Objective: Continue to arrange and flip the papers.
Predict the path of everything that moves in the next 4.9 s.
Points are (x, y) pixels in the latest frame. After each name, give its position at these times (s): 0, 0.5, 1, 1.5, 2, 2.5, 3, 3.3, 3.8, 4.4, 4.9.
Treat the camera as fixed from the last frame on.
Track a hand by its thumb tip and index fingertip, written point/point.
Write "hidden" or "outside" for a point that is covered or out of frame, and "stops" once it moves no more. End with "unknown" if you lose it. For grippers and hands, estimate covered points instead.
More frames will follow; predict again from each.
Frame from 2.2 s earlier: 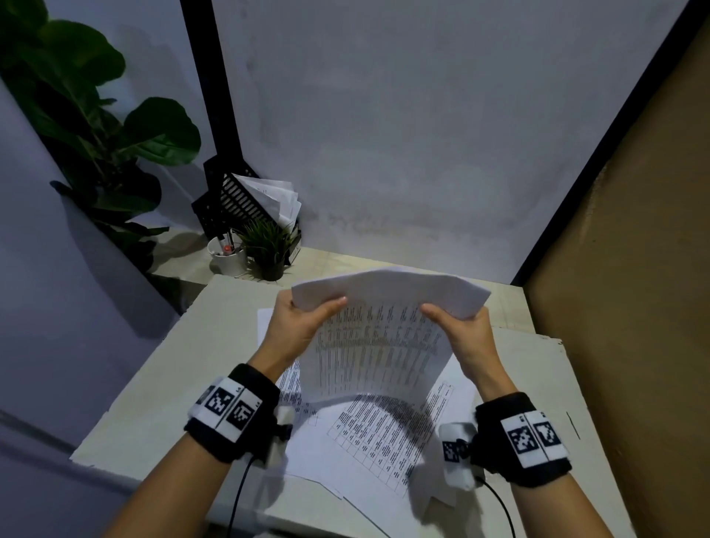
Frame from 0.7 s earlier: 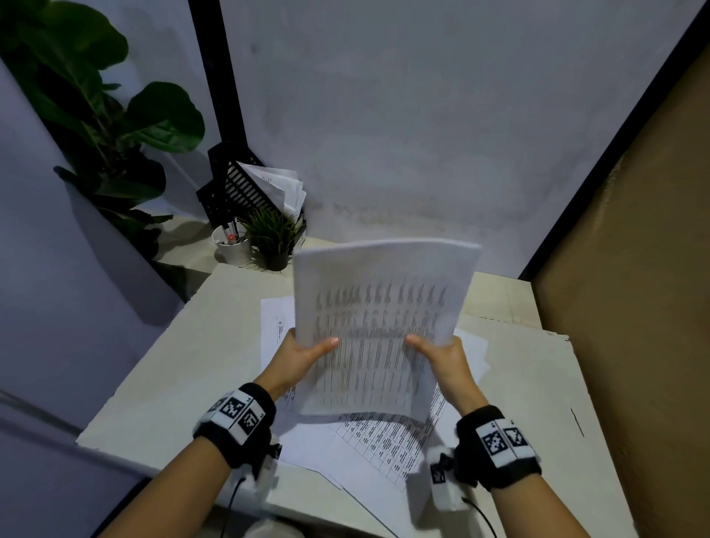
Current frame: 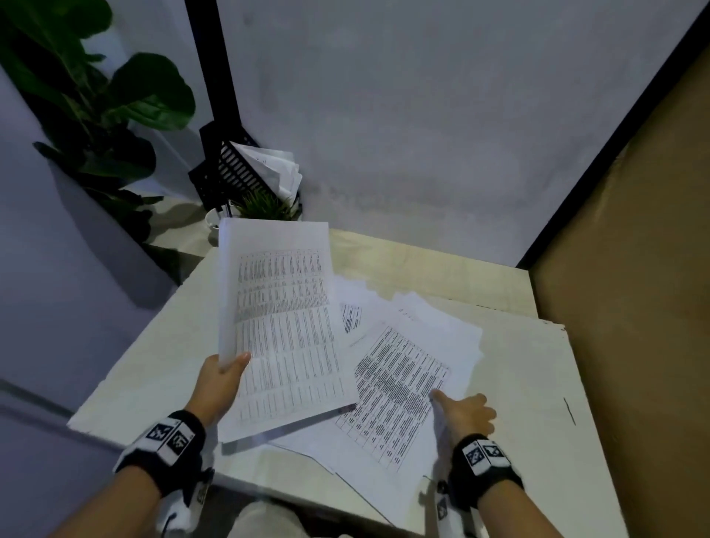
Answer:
stack of printed papers: (284, 327) (277, 333) (306, 326) (318, 325) (332, 280) (405, 290) (400, 308) (389, 299) (378, 320) stops
bunch of loose printed sheets: (397, 394) (404, 390) (451, 379) (536, 311) (418, 341) hidden hidden hidden hidden hidden hidden
left hand: (248, 352)/(255, 357) (239, 358)/(245, 361) (269, 350)/(275, 353) (286, 341)/(288, 345) (342, 331)/(337, 346) (334, 270)/(347, 266) (349, 329)/(347, 314) (346, 311)/(339, 301) (346, 304)/(342, 275) (352, 276)/(347, 249) (336, 247)/(347, 242)
right hand: (430, 395)/(474, 405) (461, 379)/(457, 383) (502, 370)/(504, 364) (595, 306)/(593, 297) (465, 311)/(466, 301) (458, 287)/(463, 277) (429, 328)/(437, 318) (423, 323)/(427, 306) (418, 309)/(429, 283) (452, 242)/(454, 245) (437, 273)/(438, 270)

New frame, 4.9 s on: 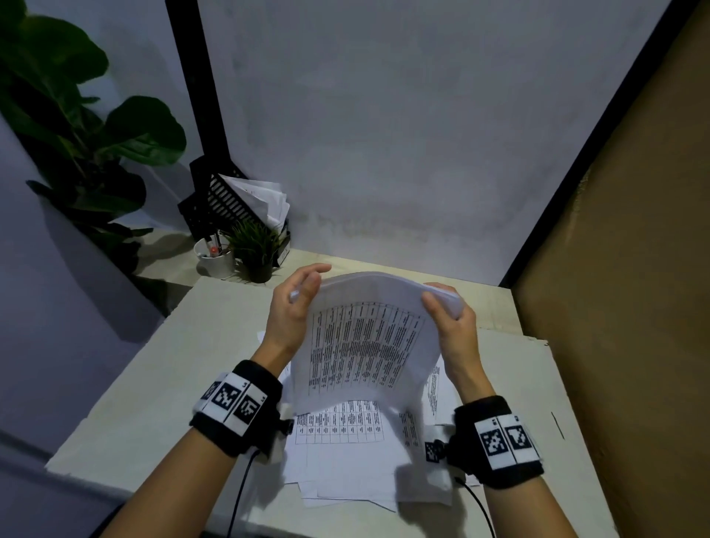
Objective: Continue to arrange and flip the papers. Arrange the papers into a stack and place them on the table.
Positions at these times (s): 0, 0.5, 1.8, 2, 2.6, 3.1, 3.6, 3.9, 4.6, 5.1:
stack of printed papers: (366, 342) (363, 345) (362, 345) (361, 348) (364, 350) (361, 351) (363, 351) (362, 343) (376, 320) (455, 323)
left hand: (321, 273)/(332, 267) (317, 279)/(329, 265) (331, 318)/(318, 306) (330, 313)/(325, 300) (322, 281)/(334, 277) (337, 309)/(328, 294) (340, 360)/(328, 344) (337, 341)/(320, 326) (324, 319)/(324, 313) (289, 400)/(264, 386)
right hand: (419, 293)/(420, 290) (430, 284)/(414, 288) (398, 320)/(406, 304) (396, 329)/(404, 308) (420, 286)/(412, 296) (405, 311)/(404, 300) (386, 372)/(386, 364) (395, 358)/(400, 368) (408, 350)/(415, 358) (478, 352)/(486, 359)

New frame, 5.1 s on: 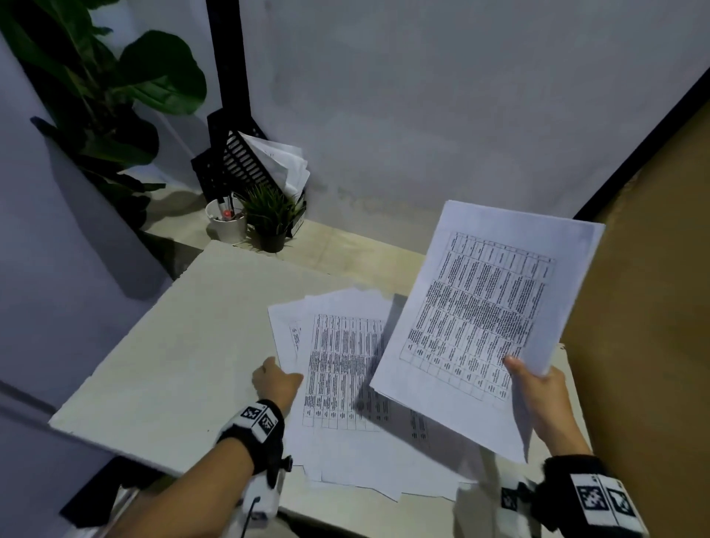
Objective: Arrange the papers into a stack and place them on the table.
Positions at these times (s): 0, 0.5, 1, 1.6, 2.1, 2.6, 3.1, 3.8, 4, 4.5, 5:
stack of printed papers: (483, 322) (486, 333) (477, 333) (499, 342) (525, 290) (413, 286) (417, 291) (412, 339) (407, 340) (406, 353) (393, 343)
bunch of loose printed sheets: (346, 383) (361, 370) (358, 370) (317, 269) (374, 275) hidden hidden hidden hidden hidden hidden
left hand: (299, 379)/(273, 361) (325, 376)/(327, 369) (321, 389)/(325, 385) (269, 291)/(270, 285) (321, 294)/(322, 286) (365, 299)/(359, 281) (368, 327)/(364, 315) (377, 284)/(378, 263) (376, 256)/(377, 245) (360, 243)/(377, 242) (374, 280)/(374, 264)
right hand: (506, 356)/(512, 363) (512, 366)/(518, 375) (501, 361)/(507, 372) (526, 373)/(528, 382) (491, 329)/(487, 328) (507, 295)/(477, 299) (429, 351)/(436, 337) (502, 286)/(488, 283) (500, 265)/(490, 282) (507, 262)/(489, 274) (444, 304)/(447, 301)

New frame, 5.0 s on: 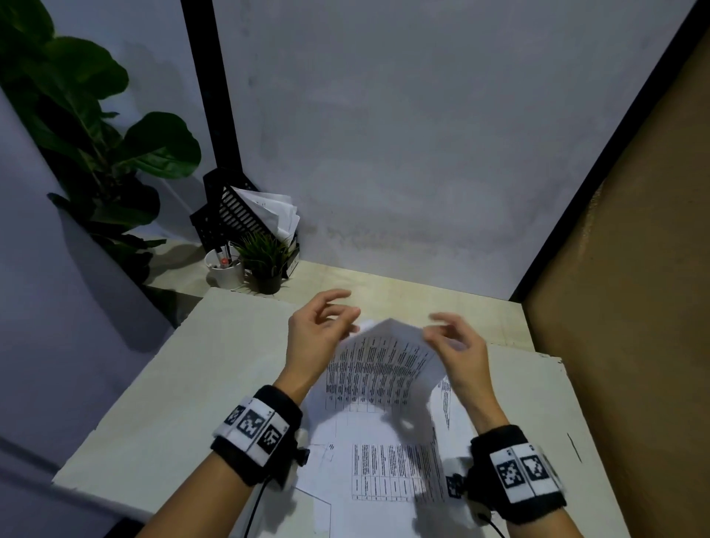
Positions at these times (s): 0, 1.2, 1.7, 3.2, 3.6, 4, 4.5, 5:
stack of printed papers: (377, 366) (389, 309) (380, 328) (312, 342) (232, 363) (236, 366) (262, 353) (257, 351)
bunch of loose printed sheets: (390, 471) (390, 471) (390, 471) (390, 471) (390, 471) (334, 382) (365, 363) (441, 343)
left hand: (354, 308)/(352, 293) (348, 296)/(348, 283) (339, 308)/(342, 308) (274, 350)/(276, 358) (198, 375)/(191, 390) (203, 374)/(203, 383) (228, 360)/(233, 357) (223, 359)/(227, 354)
right hand: (422, 324)/(425, 321) (427, 311)/(430, 309) (412, 334)/(416, 328) (368, 377)/(374, 363) (425, 421)/(480, 429) (405, 419)/(417, 422) (455, 392)/(470, 390) (531, 380)/(549, 376)

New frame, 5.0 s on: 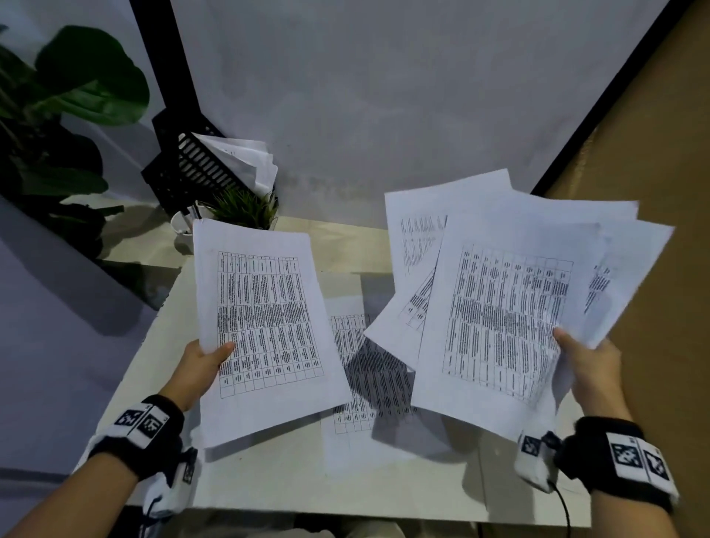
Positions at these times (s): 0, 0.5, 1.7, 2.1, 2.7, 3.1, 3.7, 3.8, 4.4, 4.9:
stack of printed papers: (266, 327) (192, 327) (234, 335) (285, 313) (378, 275) (384, 300) (375, 313) (374, 301) (373, 294) (370, 304)
bunch of loose printed sheets: (510, 316) (385, 373) (454, 346) (355, 347) hidden hidden hidden hidden hidden hidden
left hand: (232, 341)/(233, 334) (161, 347)/(159, 339) (205, 347)/(206, 340) (290, 338)/(295, 331) (324, 307)/(324, 285) (338, 322)/(328, 299) (342, 287)/(331, 275) (333, 281)/(328, 270) (332, 265)/(330, 255) (338, 288)/(334, 264)
right hand: (557, 330)/(569, 323) (430, 371)/(437, 370) (487, 372)/(493, 363) (403, 355)/(401, 343) (415, 329)/(425, 314) (413, 335)/(425, 310) (408, 309)/(418, 290) (411, 307)/(421, 289) (409, 281)/(425, 263) (444, 243)/(439, 245)

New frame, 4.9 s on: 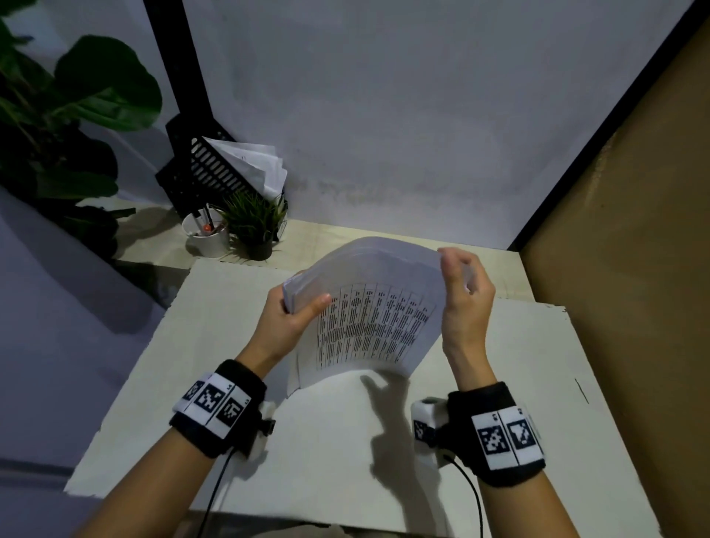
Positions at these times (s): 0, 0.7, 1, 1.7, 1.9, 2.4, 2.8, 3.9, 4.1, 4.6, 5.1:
stack of printed papers: (366, 313) (362, 307) (353, 315) (355, 313) (355, 299) (337, 317) (402, 297) (376, 338) (376, 340) (354, 336) (364, 319)
left hand: (334, 295)/(331, 271) (319, 265)/(303, 259) (314, 260)/(321, 245) (319, 265)/(315, 255) (316, 262)/(310, 246) (306, 273)/(302, 261) (293, 329)/(297, 326) (317, 345)/(313, 327) (299, 338)/(299, 329) (355, 288)/(355, 272) (312, 266)/(314, 260)
right hand: (443, 252)/(439, 254) (403, 298)/(412, 276) (400, 285)/(408, 275) (393, 283)/(403, 273) (401, 274)/(409, 261) (324, 269)/(320, 257) (458, 246)/(474, 262) (435, 366)/(442, 355) (447, 347)/(449, 347) (391, 277)/(399, 282) (411, 296)/(415, 281)

